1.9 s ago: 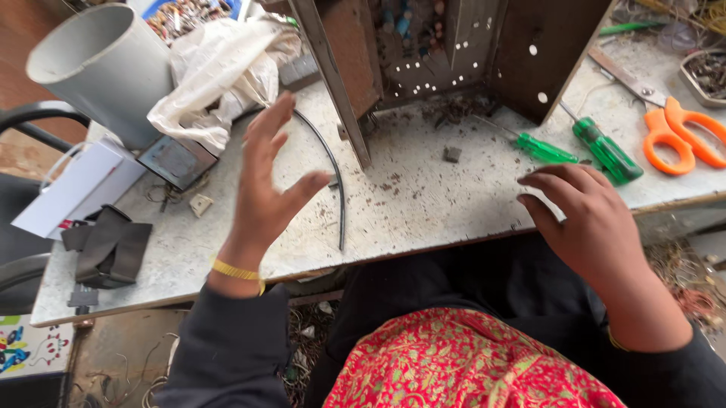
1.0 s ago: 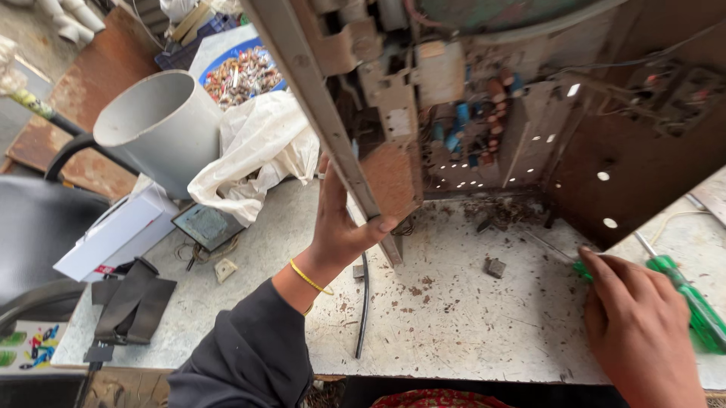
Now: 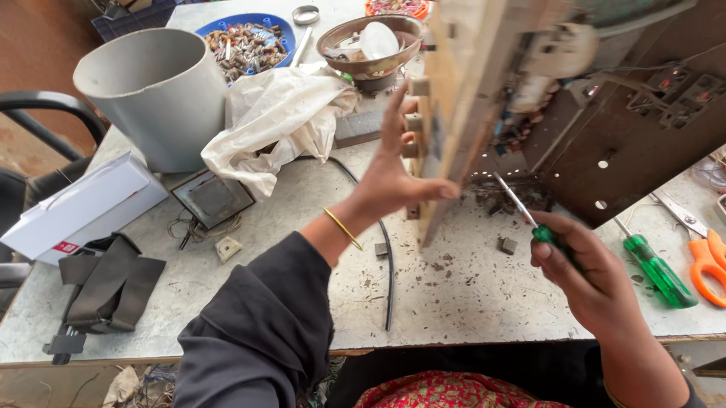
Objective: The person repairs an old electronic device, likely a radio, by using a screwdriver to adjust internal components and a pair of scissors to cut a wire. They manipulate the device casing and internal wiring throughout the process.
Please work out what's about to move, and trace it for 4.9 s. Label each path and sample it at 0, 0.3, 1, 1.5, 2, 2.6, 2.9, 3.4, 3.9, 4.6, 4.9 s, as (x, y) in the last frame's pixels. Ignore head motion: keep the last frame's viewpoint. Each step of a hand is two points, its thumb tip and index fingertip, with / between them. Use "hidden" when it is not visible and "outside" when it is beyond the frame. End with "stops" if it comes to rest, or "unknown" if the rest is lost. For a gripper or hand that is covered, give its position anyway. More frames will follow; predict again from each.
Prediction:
old metal radio chassis: (544, 96) (544, 105) (563, 104) (563, 98) (558, 103) (558, 110) (553, 111) (552, 118) (550, 122) (507, 110) (490, 99)
small green-handled screwdriver: (542, 233) (566, 232) (566, 219) (709, 175) (705, 128) outside outside outside outside (698, 118) outside
left hand: (449, 199)/(404, 84) (478, 215)/(418, 103) (474, 222)/(417, 109) (475, 225)/(418, 110) (474, 223)/(415, 105) (477, 220)/(418, 104) (478, 217)/(424, 104) (476, 218)/(417, 107) (477, 215)/(419, 105) (473, 208)/(397, 114) (474, 227)/(415, 121)
right hand: (543, 251)/(533, 222) (576, 248)/(560, 217) (584, 223)/(547, 204) (690, 195)/(683, 147) (679, 146)/(677, 91) (702, 106)/(705, 55) (714, 158)/(692, 95) (689, 154)/(691, 102) (698, 136)/(719, 87) outside (701, 154)/outside

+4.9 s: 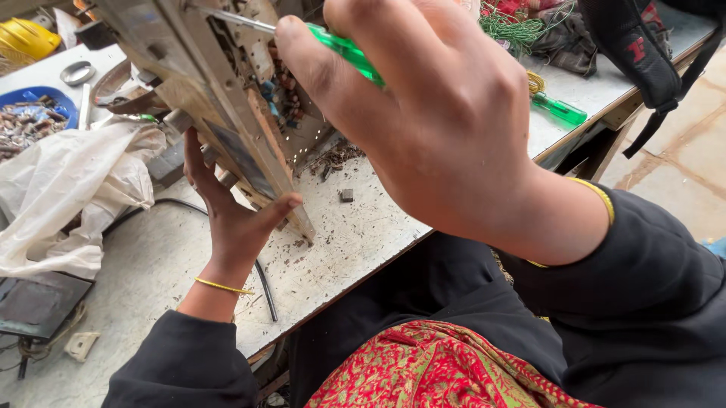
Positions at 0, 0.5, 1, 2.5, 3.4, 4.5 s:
old metal radio chassis: (233, 91) (226, 91) (261, 86) (268, 96) stops
small green-handled screwdriver: (323, 40) (311, 29) (314, 26) (291, 35) (305, 44) (337, 47)
right hand: (290, 75)/(292, 51) (332, 68)/(317, 45) (339, 76)/(340, 56) (343, 86)/(334, 37) (356, 83)/(316, 26) (356, 78)/(301, 44)

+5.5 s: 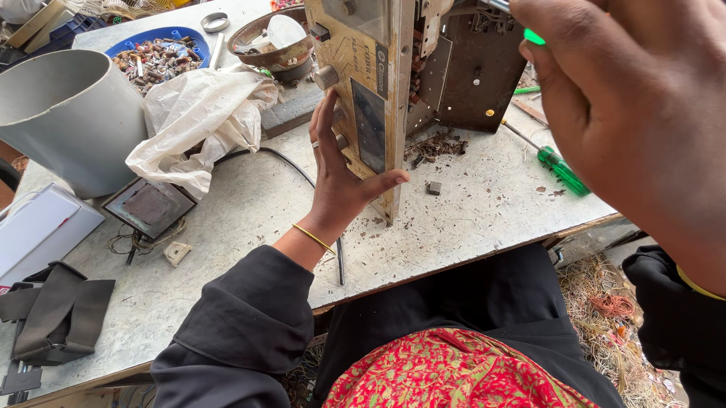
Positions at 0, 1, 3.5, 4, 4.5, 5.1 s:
old metal radio chassis: (414, 70) (414, 62) (422, 73) (421, 71) (407, 66) (399, 73)
small green-handled screwdriver: (533, 32) (631, 6) hidden hidden hidden (479, 278)
left hand: (408, 185)/(332, 95) (407, 182)/(330, 92) (409, 177)/(337, 96) (409, 178)/(336, 97) (400, 182)/(318, 104) (448, 286)/(453, 271)
right hand: (536, 61)/(538, 20) (561, 1)/(567, 1) unknown

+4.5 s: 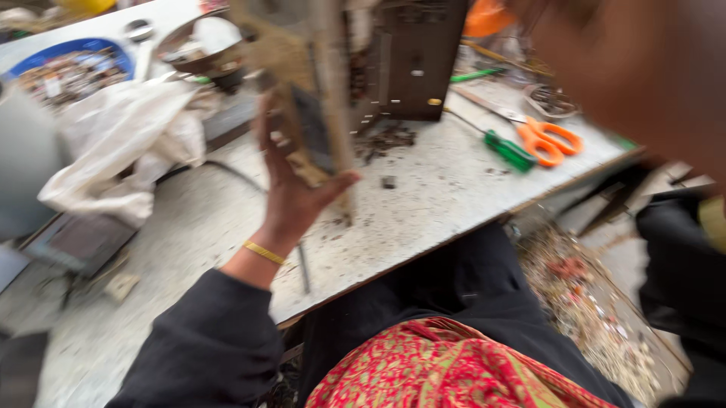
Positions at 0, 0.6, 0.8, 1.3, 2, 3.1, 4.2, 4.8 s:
small green-handled screwdriver: hidden (443, 268) (456, 287) (494, 275) (465, 319) (517, 280) (529, 254) (515, 230)
left hand: (357, 183)/(263, 114) (415, 280)/(417, 264) (419, 297)/(420, 284) (375, 298)/(375, 291) (413, 338)/(403, 333) (426, 346)/(426, 321) (279, 283)/(258, 255) (318, 204)/(266, 156)
right hand: (519, 56)/(508, 35) (462, 289)/(446, 263) (479, 304)/(462, 281) (503, 294)/(492, 273) (494, 326)/(478, 310) (518, 297)/(505, 276) (525, 266)/(516, 244) (515, 242)/(506, 221)

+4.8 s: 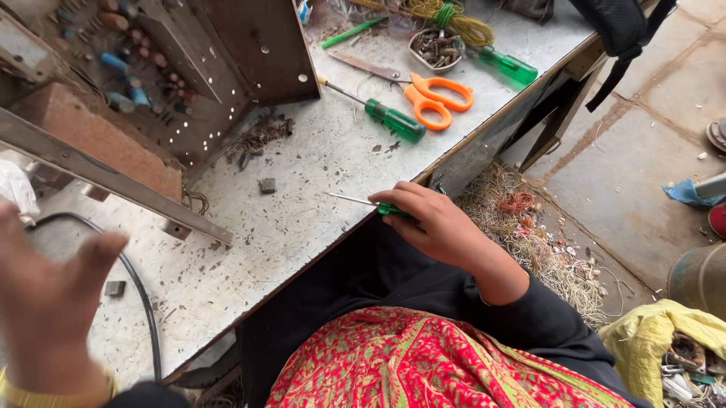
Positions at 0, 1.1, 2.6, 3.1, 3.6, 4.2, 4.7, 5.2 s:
old metal radio chassis: (147, 91) (143, 98) (137, 125) (131, 126) (130, 122) (154, 117) (190, 106) (191, 90)
small green-handled screwdriver: (383, 207) (404, 194) (318, 137) (274, 154) (293, 129) (381, 50) (356, 62) (377, 97)
small grey square component: (267, 185) (267, 185) (266, 137) (247, 137) hidden hidden hidden hidden
left hand: (134, 245)/(35, 208) (90, 149)/outside outside outside outside outside outside outside
right hand: (386, 221)/(373, 200) (399, 207)/(394, 187) (319, 147)/(310, 139) (279, 160)/(271, 160) (295, 138)/(293, 129) (368, 46)/(370, 40) (331, 64)/(345, 60) (352, 95)/(360, 97)

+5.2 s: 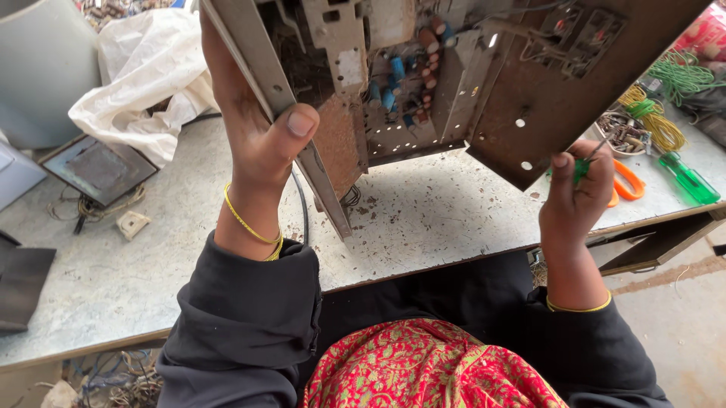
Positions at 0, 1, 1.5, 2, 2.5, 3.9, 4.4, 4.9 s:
old metal radio chassis: (425, 85) (405, 82) (379, 84) (348, 102) (370, 123) (469, 150) (497, 146) (484, 149)
small green-handled screwdriver: (582, 165) (555, 195) (511, 266) (487, 341) (472, 340) (577, 279) (618, 247) (625, 234)
left hand: (308, 122)/(228, 1) (281, 110)/(247, 31) (205, 70)/(222, 31) (163, 80)/(188, 48) (200, 43)/(241, 23) (322, 79)/(330, 77) unknown
right hand: (560, 153)/(562, 157) (527, 182)/(541, 178) (481, 257)/(509, 243) (454, 329)/(470, 297) (445, 334)/(455, 287) (521, 268)/(564, 236) (573, 246)/(634, 205) (607, 241)/(590, 204)

